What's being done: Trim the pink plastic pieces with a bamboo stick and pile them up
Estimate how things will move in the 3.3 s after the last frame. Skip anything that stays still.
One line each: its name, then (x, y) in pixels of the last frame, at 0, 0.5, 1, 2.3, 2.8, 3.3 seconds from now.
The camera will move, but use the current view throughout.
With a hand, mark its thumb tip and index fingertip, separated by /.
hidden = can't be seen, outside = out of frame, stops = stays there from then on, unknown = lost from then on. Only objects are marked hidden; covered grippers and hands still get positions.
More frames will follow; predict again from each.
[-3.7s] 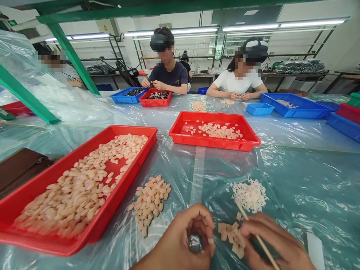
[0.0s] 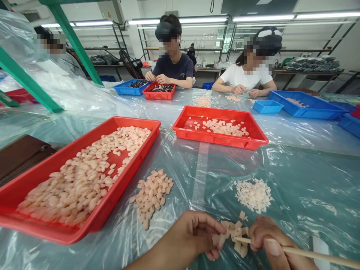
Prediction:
left hand: (231, 241)/(228, 237) (215, 225)/(223, 210) (176, 187)/(183, 185) (171, 185)/(173, 187) (169, 186)/(172, 190) (169, 187)/(172, 189)

